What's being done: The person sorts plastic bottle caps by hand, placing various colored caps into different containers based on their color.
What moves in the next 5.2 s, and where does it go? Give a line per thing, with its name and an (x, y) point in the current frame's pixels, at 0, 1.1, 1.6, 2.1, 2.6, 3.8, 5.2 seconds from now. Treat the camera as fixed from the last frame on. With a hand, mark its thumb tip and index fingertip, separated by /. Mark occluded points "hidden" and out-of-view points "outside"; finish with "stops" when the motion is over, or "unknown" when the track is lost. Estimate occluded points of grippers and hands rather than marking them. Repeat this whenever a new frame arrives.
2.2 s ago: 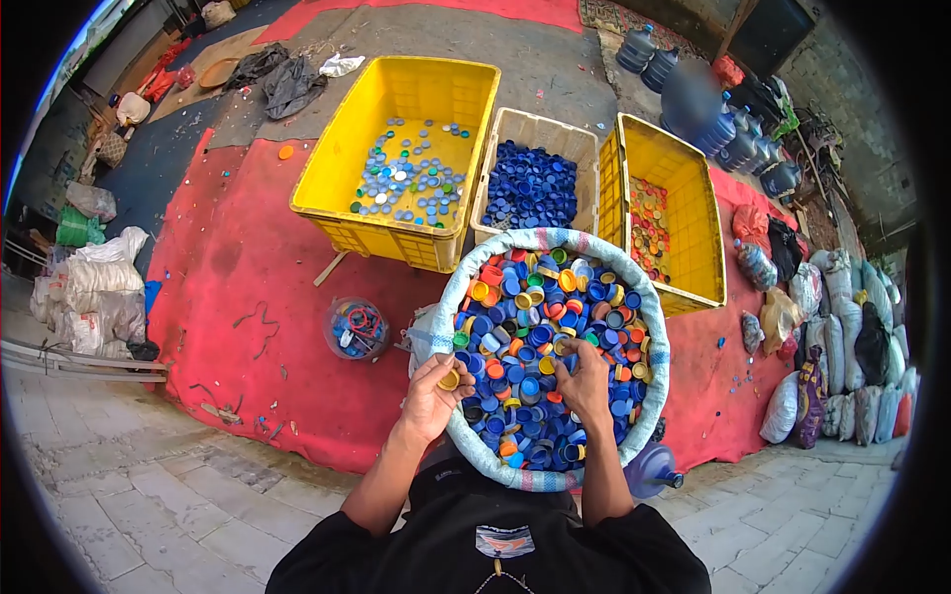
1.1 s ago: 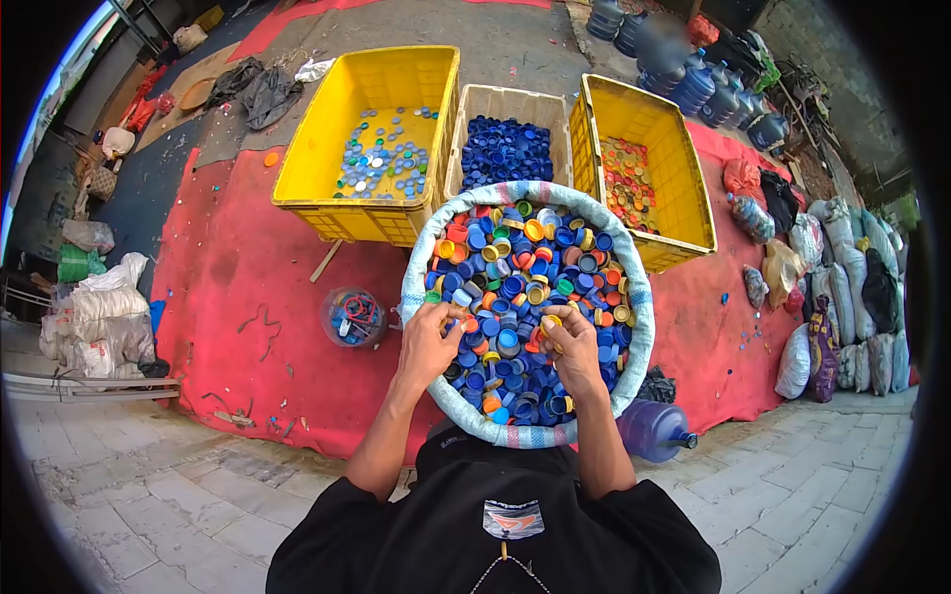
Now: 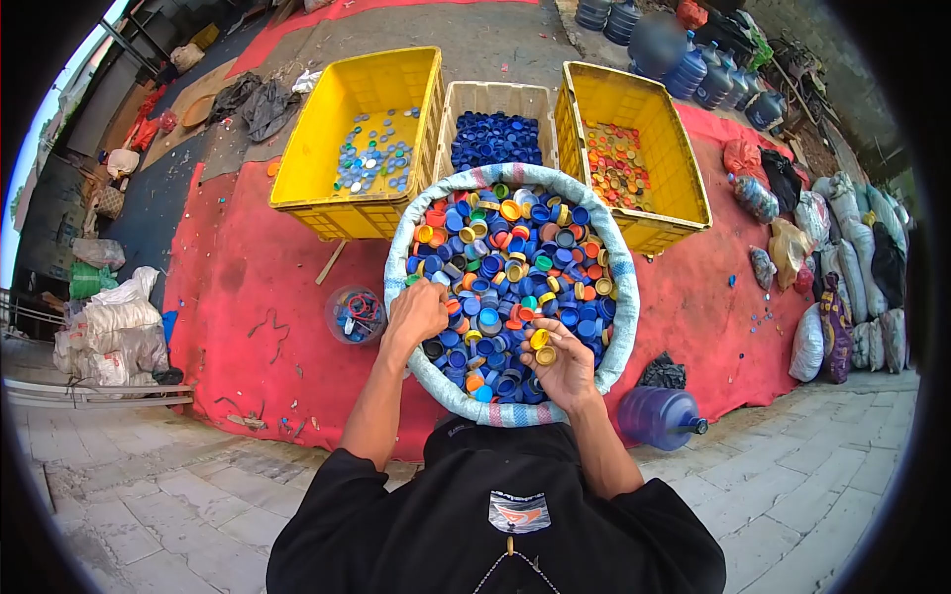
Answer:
bunch of yellow bottle caps: (542, 347) (609, 334) hidden hidden hidden hidden hidden
bunch of green bottle caps: hidden hidden hidden hidden (536, 302) (533, 303) (435, 362)
left hand: (437, 305)/(442, 298) (557, 283)/(571, 285) (622, 143)/(610, 173) (484, 278)/(497, 289) (508, 295)/(512, 296) (536, 313)/(523, 282) (426, 335)/(432, 340)
right hand: (555, 335)/(538, 321) (639, 328)/(614, 309) (714, 211)/(691, 218) (638, 293)/(651, 272) (569, 277)/(573, 253) (637, 339)/(620, 314) (480, 275)/(479, 262)

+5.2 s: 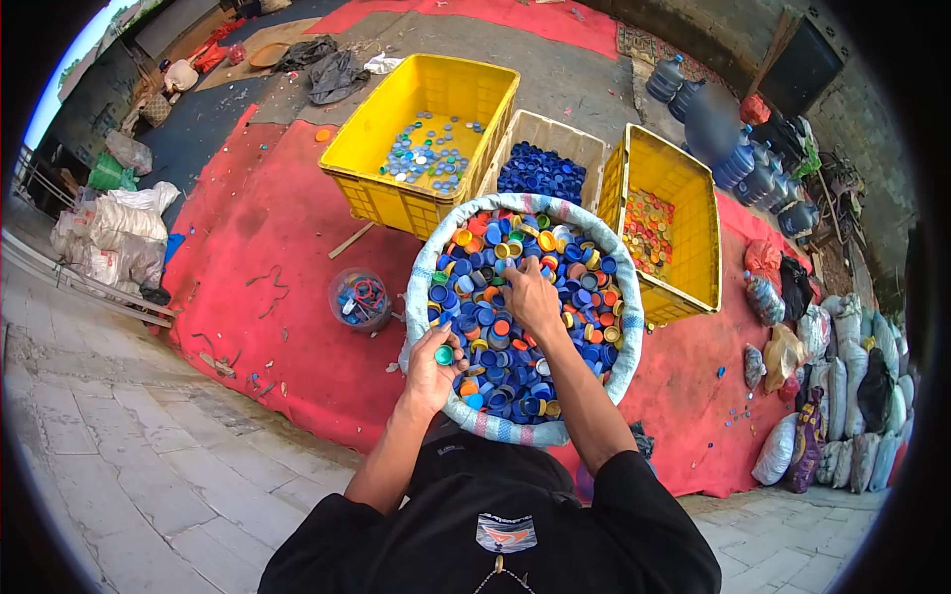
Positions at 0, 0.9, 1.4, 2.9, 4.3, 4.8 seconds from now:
bunch of green bottle caps: hidden (541, 331) (556, 351) hidden hidden hidden
bunch of light blue bottle caps: hidden hidden hidden hidden (500, 343) (475, 351)
left hand: (444, 327)/(448, 334) (439, 276)/(435, 269) (445, 278)/(440, 274) (421, 272)/(429, 299) (511, 347)/(489, 313) (474, 347)/(483, 331)
right hand: (506, 290)/(509, 279) (545, 310)/(540, 313) (569, 333)/(550, 324) (580, 330)/(582, 322) (559, 360)/(563, 354) (543, 292)/(551, 278)

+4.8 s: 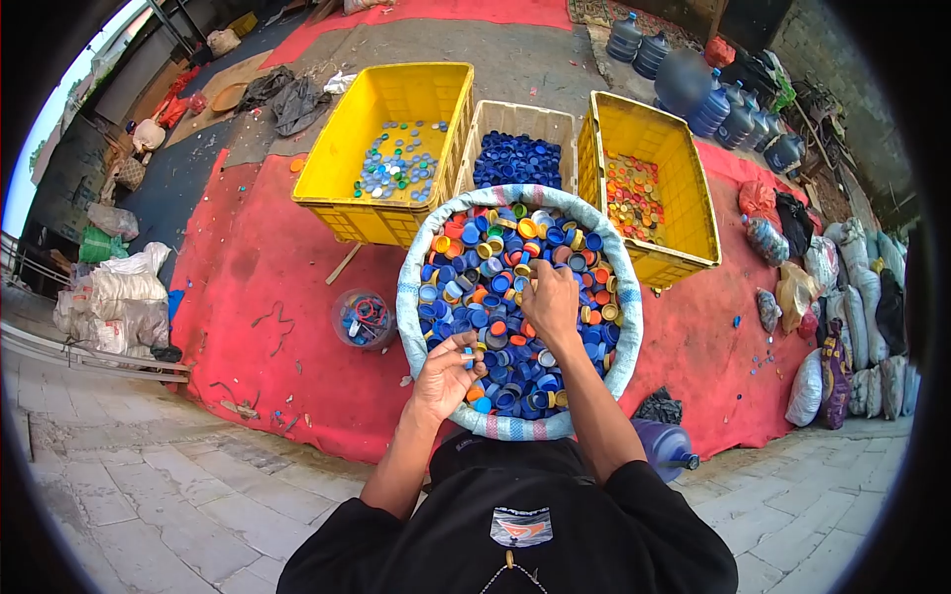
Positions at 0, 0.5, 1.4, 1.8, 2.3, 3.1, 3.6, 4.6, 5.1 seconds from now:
bunch of light blue bottle caps: (470, 358) (465, 331) (458, 290) (450, 320) (441, 339) (455, 343) (460, 341) (470, 336) hidden
bunch of light blue bottle caps: hidden hidden (557, 344) hidden hidden hidden (514, 306) (525, 328) hidden
left hand: (467, 354)/(473, 336) (447, 339)/(443, 339) (465, 297)/(447, 274) (448, 290)/(464, 298) (427, 313)/(452, 314) (448, 313)/(464, 319) (500, 301)/(512, 312) (460, 314)/(478, 307) (297, 157)/(341, 157)
right hand: (529, 284)/(534, 269) (517, 285)/(528, 267) (562, 330)/(557, 319) (531, 295)/(531, 291) (505, 256)/(500, 244) (486, 265)/(499, 238) (511, 313)/(513, 277) (542, 323)/(523, 302) (443, 144)/(435, 142)

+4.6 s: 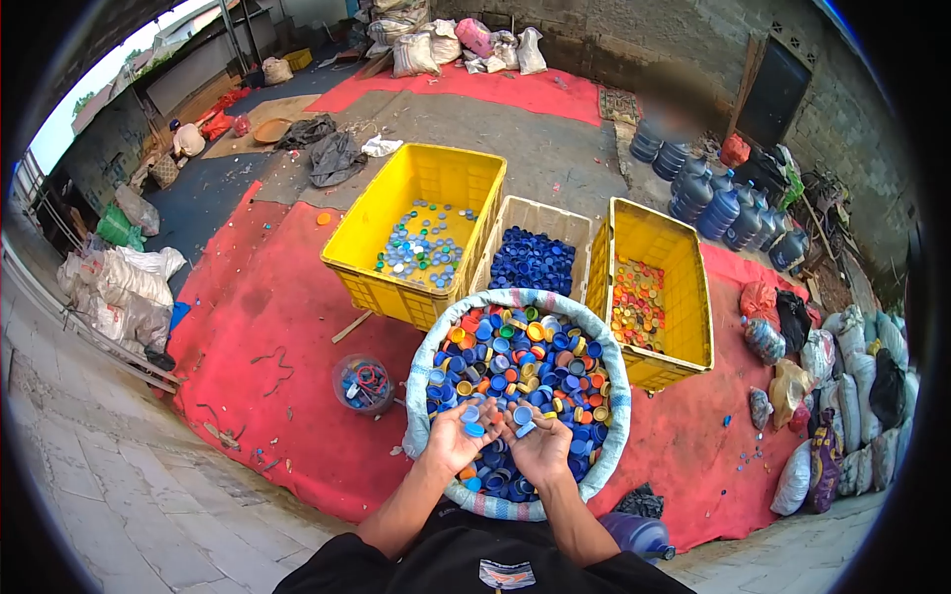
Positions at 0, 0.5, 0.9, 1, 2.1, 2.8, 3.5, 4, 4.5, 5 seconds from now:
bunch of orange bottle caps: hidden hidden hidden hidden hidden (509, 422) (503, 420) (498, 417) (501, 420) (515, 447)
bunch of orange bottle caps: hidden hidden hidden hidden (535, 419) (566, 455) (559, 434) (553, 418) (565, 447) (567, 440)
left hand: (467, 401)/(484, 398) (345, 232)/(382, 239) (440, 360)/(438, 359) (467, 389)/(462, 383) (501, 437)/(508, 412) (508, 430)/(510, 415) (472, 417)/(473, 424) (505, 428)/(490, 405) (510, 424)/(495, 406) (524, 418)/(534, 424)
right hand: (540, 419)/(524, 398) (478, 252)/(469, 245) (558, 382)/(565, 362) (562, 406)/(571, 389) (541, 426)/(549, 404) (574, 442)/(572, 443) (514, 417)/(526, 420) (566, 411)/(562, 418) (582, 437)/(567, 429) (525, 447)/(539, 415)

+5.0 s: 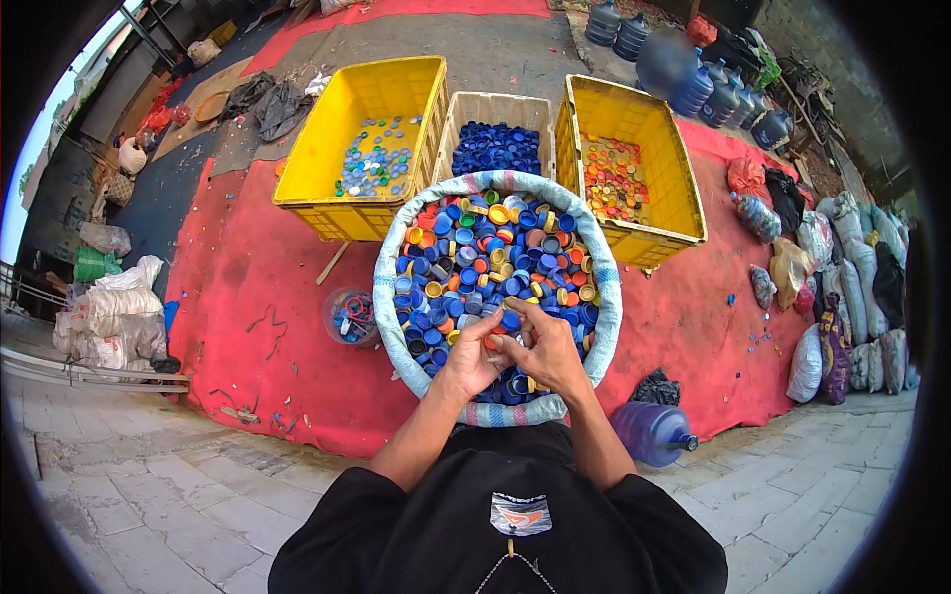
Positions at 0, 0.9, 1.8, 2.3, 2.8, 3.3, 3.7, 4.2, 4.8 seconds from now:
bunch of orange bottle caps: (492, 343) (484, 330) (629, 248) hidden hidden hidden hidden hidden hidden
bunch of orange bottle caps: (548, 326) (551, 312) (661, 269) hidden hidden hidden hidden hidden hidden
bunch of dark blue bottle caps: hidden hidden hidden hidden hidden hidden (550, 322) (584, 321) (587, 319)
left hand: (495, 308)/(509, 314) (486, 310)/(494, 305) (629, 222)/(635, 233) (608, 131)/(609, 147) (518, 303)/(516, 301) (508, 335)/(506, 335) (533, 332)/(530, 326) (577, 336)/(578, 301) (592, 332)/(586, 299)
right hand: (500, 340)/(509, 301) (552, 294)/(549, 277) (674, 270)/(662, 255) (694, 228)/(693, 218) (599, 328)/(608, 303) (590, 318)/(602, 295) (584, 322)/(609, 299) (649, 369)/(638, 355) (651, 375)/(638, 374)

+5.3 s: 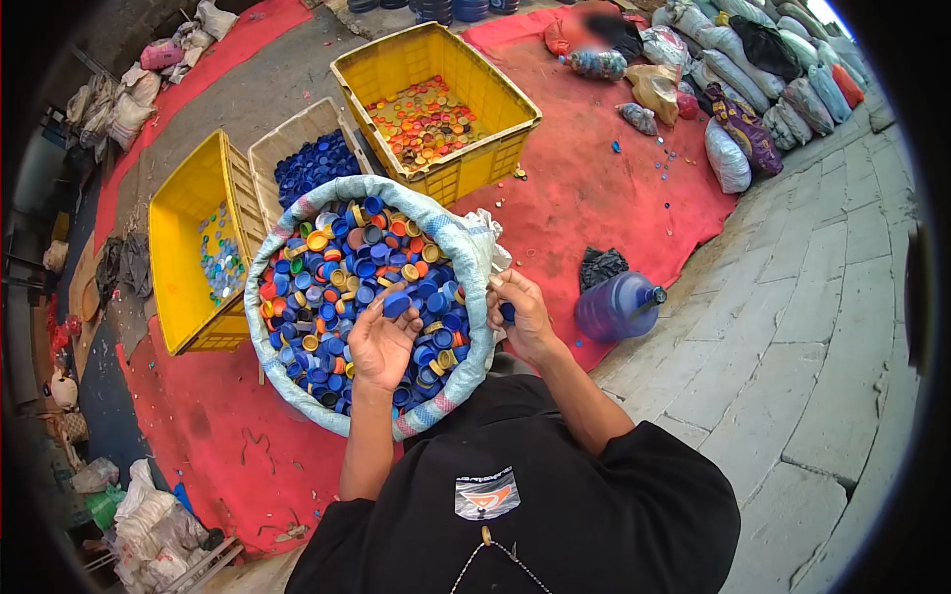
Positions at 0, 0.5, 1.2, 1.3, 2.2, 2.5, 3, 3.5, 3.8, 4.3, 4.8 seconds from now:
bunch of dark blue bottle caps: (395, 304) (359, 376) hidden hidden (419, 296) (386, 346) (338, 318) hidden hidden hidden hidden
bunch of dark blue bottle caps: (507, 312) (474, 309) (430, 304) (431, 310) (488, 307) (450, 307) (380, 293) hidden hidden hidden hidden
left hand: (376, 304)/(400, 288) (338, 352)/(348, 346) (361, 361)/(360, 360) (382, 347)/(380, 345) (427, 298)/(416, 289) (382, 319)/(386, 310) (322, 306)/(335, 294) (238, 285)/(256, 271) (295, 355)/(306, 354) (340, 363)/(349, 364) (381, 322)/(375, 321)
right hand: (496, 280)/(493, 288) (438, 294)/(444, 274) (428, 314)/(430, 278) (429, 307)/(435, 273) (499, 278)/(468, 278) (467, 291)/(438, 278) (388, 273)/(369, 276) (357, 190)/(357, 175) (418, 285)/(409, 262) (407, 307)/(394, 283) (421, 299)/(415, 276)

